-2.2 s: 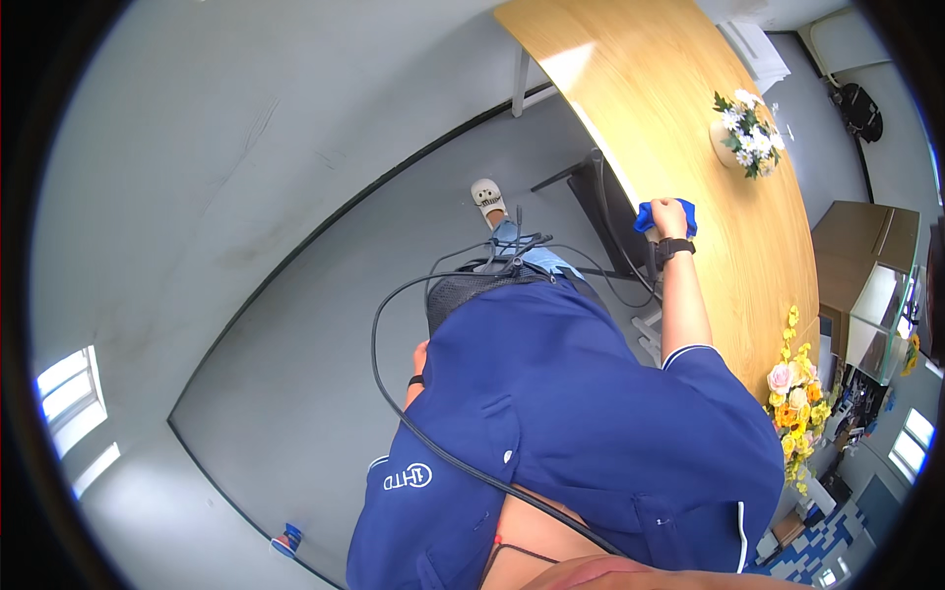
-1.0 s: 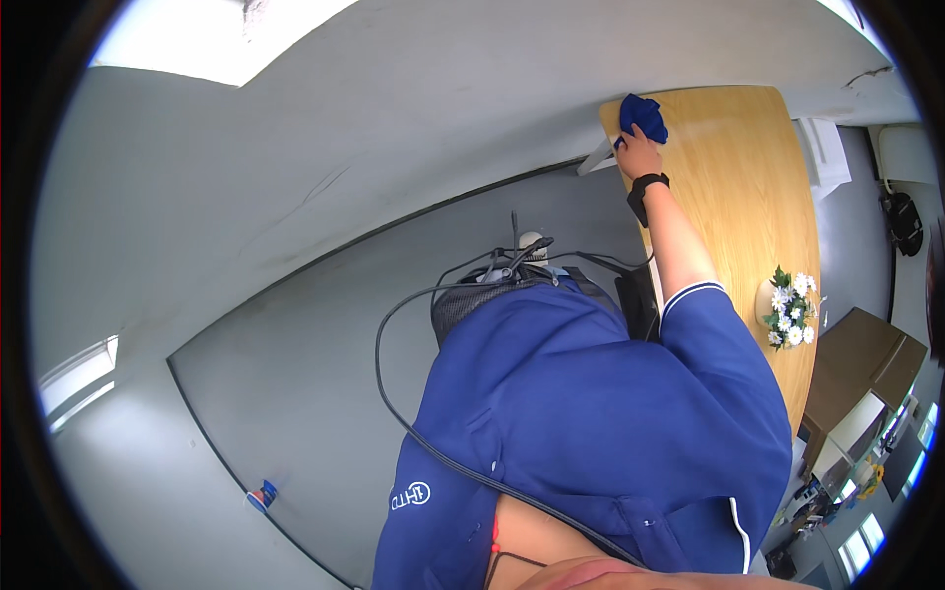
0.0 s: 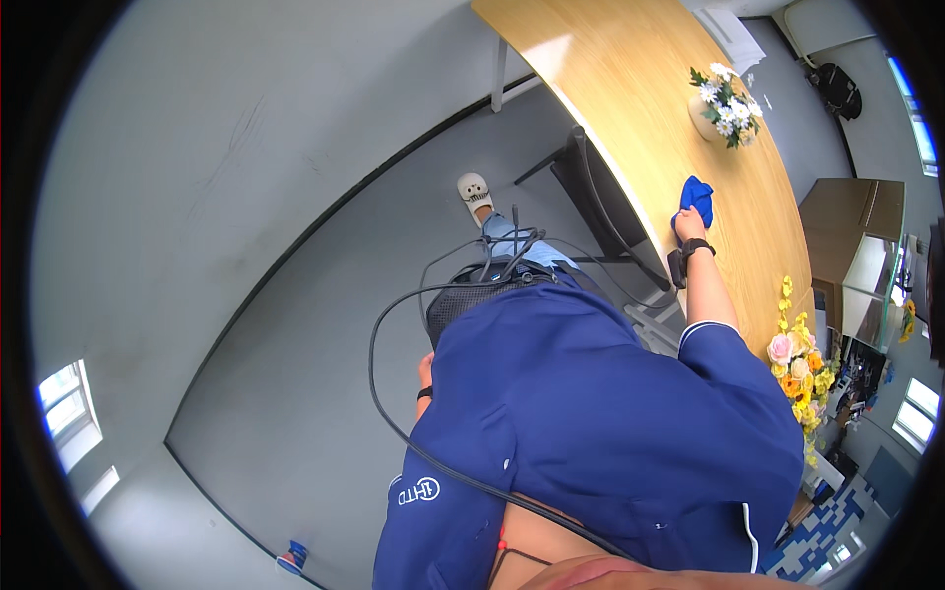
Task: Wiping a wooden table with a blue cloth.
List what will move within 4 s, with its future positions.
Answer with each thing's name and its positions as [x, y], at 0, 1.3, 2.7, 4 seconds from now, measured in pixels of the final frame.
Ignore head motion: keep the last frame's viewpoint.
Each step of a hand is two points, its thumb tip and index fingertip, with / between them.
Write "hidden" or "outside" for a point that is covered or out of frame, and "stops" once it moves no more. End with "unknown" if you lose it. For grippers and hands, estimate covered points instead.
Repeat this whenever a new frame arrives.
blue cloth: [695, 202] [739, 374] [745, 412] [747, 417]
left hand: [435, 353]/[438, 352] [538, 344]/[533, 340] [594, 371]/[586, 365] [585, 466]/[581, 460]
right hand: [681, 214]/[678, 214] [724, 379]/[727, 373] [731, 404]/[735, 405] [731, 428]/[741, 417]

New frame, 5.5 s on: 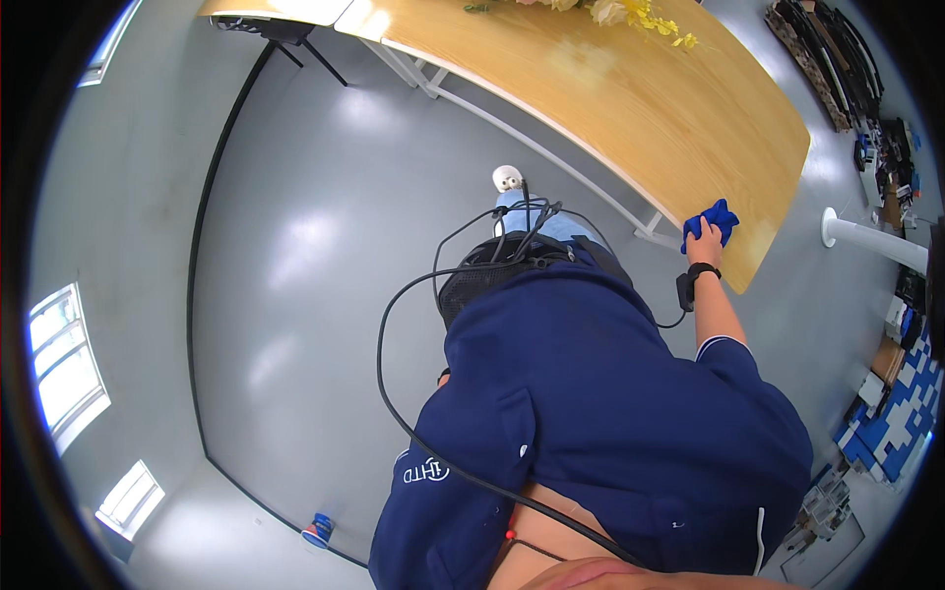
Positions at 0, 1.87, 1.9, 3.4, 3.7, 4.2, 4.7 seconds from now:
blue cloth: [713, 224] [744, 237] [745, 238] [789, 125] [788, 124] [758, 162] [714, 226]
left hand: [456, 333]/[455, 332] [624, 393]/[617, 390] [629, 397]/[622, 394] [719, 352]/[715, 350] [736, 359]/[732, 356] [715, 372]/[713, 370] [684, 401]/[684, 398]
right hand: [691, 232]/[703, 216] [741, 263]/[738, 249] [741, 262]/[738, 249] [794, 146]/[784, 132] [788, 142]/[779, 127] [754, 185]/[747, 166] [711, 253]/[703, 231]

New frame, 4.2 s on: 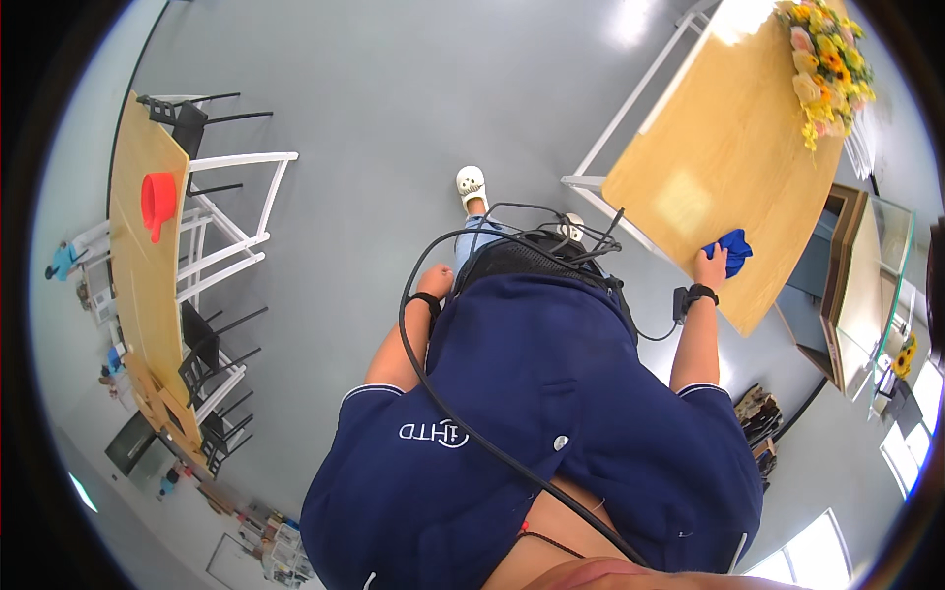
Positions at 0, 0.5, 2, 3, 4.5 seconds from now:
blue cloth: [729, 252] [676, 172] [708, 136] [751, 47] [791, 0]
left hand: [449, 270]/[449, 271] [405, 231]/[406, 235] outside outside unknown
right hand: [706, 251]/[718, 243] [643, 177]/[661, 168] [683, 105]/[685, 121] [731, 28]/[736, 40] outside

